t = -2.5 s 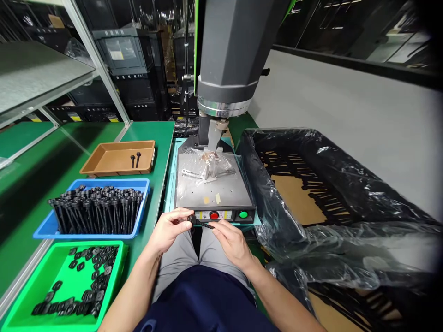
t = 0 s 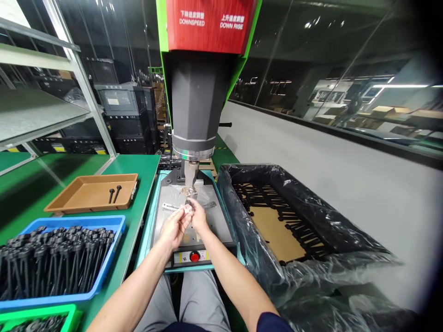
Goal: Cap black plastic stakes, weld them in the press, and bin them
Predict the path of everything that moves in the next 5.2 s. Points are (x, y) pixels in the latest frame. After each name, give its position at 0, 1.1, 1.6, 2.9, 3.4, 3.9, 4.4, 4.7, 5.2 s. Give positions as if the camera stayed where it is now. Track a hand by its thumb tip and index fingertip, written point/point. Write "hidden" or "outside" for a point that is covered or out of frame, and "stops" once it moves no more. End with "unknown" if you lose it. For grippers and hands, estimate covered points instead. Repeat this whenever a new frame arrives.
small black plastic cap: (188, 203) (190, 193) (191, 191) (191, 191) (191, 191) (191, 191) hidden hidden hidden
black plastic stake: (188, 209) (189, 200) stops
left hand: (185, 210)/(186, 207) (186, 206)/(188, 203) (187, 207)/(189, 204) (181, 247)/(179, 245) (160, 260)/(153, 261) (161, 260)/(153, 263) (178, 254)/(181, 255) (197, 227)/(194, 218) (181, 207)/(174, 202)
right hand: (186, 207)/(186, 200) (191, 190)/(192, 186) (210, 193)/(205, 192) (226, 221)/(229, 217) (227, 253)/(233, 240) (228, 253)/(234, 239) (228, 252)/(235, 240) (229, 246)/(232, 240) (186, 216)/(185, 210)

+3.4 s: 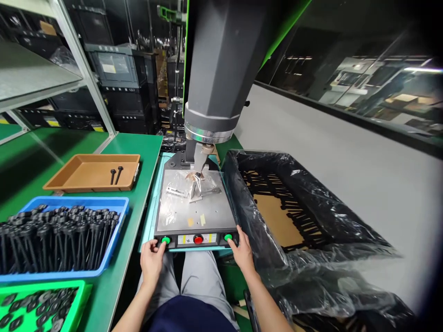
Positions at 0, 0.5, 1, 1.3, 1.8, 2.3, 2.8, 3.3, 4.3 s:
small black plastic cap: (197, 175) (197, 175) hidden hidden hidden (195, 175) (196, 176) (209, 209) (129, 230)
black plastic stake: (195, 185) (195, 185) (195, 185) (195, 185) (195, 185) (196, 186) (194, 187) (205, 226) (111, 252)
left hand: (165, 241)/(157, 241) (165, 241)/(157, 243) (184, 238)/(186, 239) (205, 214)/(200, 204) (188, 192)/(179, 186) (196, 191)/(175, 181) (193, 188)/(175, 179) (198, 219)/(196, 213) (120, 259)/(121, 257)
right hand: (230, 237)/(236, 225) (231, 237)/(237, 224) (231, 236)/(238, 225) (234, 231)/(236, 225) (192, 201)/(190, 195) (200, 178)/(202, 172) (204, 181)/(203, 176) (205, 217)/(206, 208) (156, 241)/(161, 213)

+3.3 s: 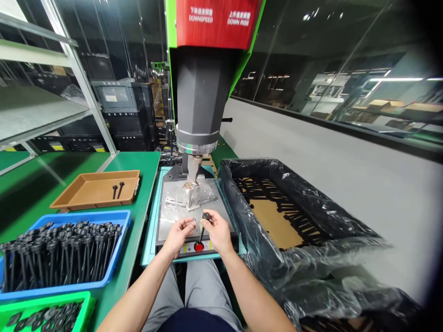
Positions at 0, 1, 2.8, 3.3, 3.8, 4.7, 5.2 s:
small black plastic cap: (207, 216) (132, 240) hidden hidden hidden hidden hidden
black plastic stake: (203, 230) (118, 257) hidden hidden hidden hidden hidden
small black plastic cap: hidden hidden hidden hidden (182, 261) (183, 252) (190, 245)
left hand: (195, 224)/(194, 219) (125, 262)/(127, 260) outside (96, 305)/(104, 295) (184, 268)/(185, 256) (185, 260)/(185, 246) (187, 245)/(190, 241)
right hand: (202, 220)/(202, 212) (158, 243)/(161, 218) unknown

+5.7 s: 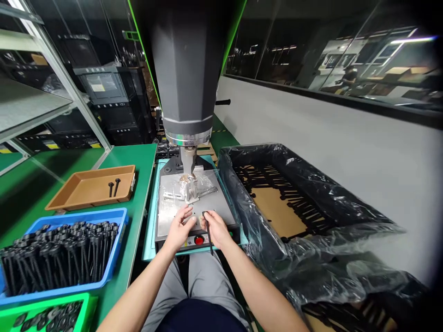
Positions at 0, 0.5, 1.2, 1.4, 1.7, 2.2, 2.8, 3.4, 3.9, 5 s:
small black plastic cap: (205, 214) (191, 199) (191, 180) (189, 179) (189, 178) (190, 178) (191, 178) (191, 178) (191, 178) hidden
black plastic stake: (209, 235) (193, 221) (190, 190) (189, 189) (188, 188) (189, 187) (189, 189) (189, 189) (189, 189) hidden
clear plastic film: (189, 187) (189, 187) (195, 181) (193, 180) (193, 180) (196, 181) (191, 185) stops
left hand: (195, 218)/(193, 208) (190, 199)/(183, 188) (193, 196)/(186, 183) (191, 195)/(185, 183) (189, 194)/(184, 182) (192, 192)/(186, 179) (195, 195)/(190, 182) (164, 243)/(152, 233) (166, 244)/(157, 235) (197, 207)/(188, 191)
right hand: (204, 213)/(203, 215) (188, 201)/(187, 201) (193, 181)/(191, 176) (190, 179)/(189, 174) (189, 178)/(188, 173) (207, 176)/(206, 173) (212, 183)/(214, 184) (231, 232)/(240, 221) (232, 234)/(240, 223) (233, 236)/(239, 226)

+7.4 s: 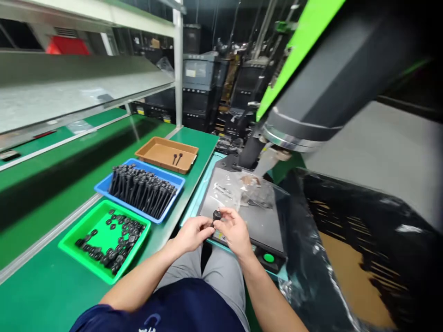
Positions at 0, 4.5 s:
left hand: (214, 228)/(210, 235) (174, 237)/(175, 232)

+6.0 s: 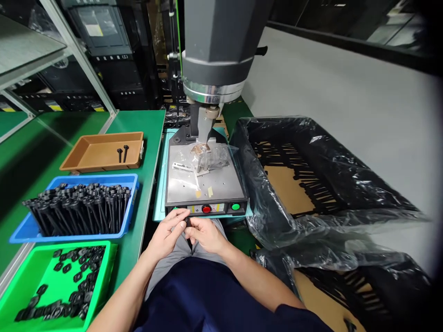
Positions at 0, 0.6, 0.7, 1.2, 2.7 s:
small black plastic cap: (188, 220) (214, 186) (212, 180) (204, 160) (202, 148)
black plastic stake: (192, 227) (218, 206) (211, 196) (203, 176) (200, 158)
left hand: (184, 223)/(191, 210) (211, 182)/(210, 167) (211, 174)/(205, 155) (204, 166)/(188, 151) (198, 161)/(188, 149)
right hand: (185, 229)/(188, 235) (214, 184)/(210, 183) (206, 175)/(202, 176) (202, 162)/(202, 154) (201, 147)/(201, 145)

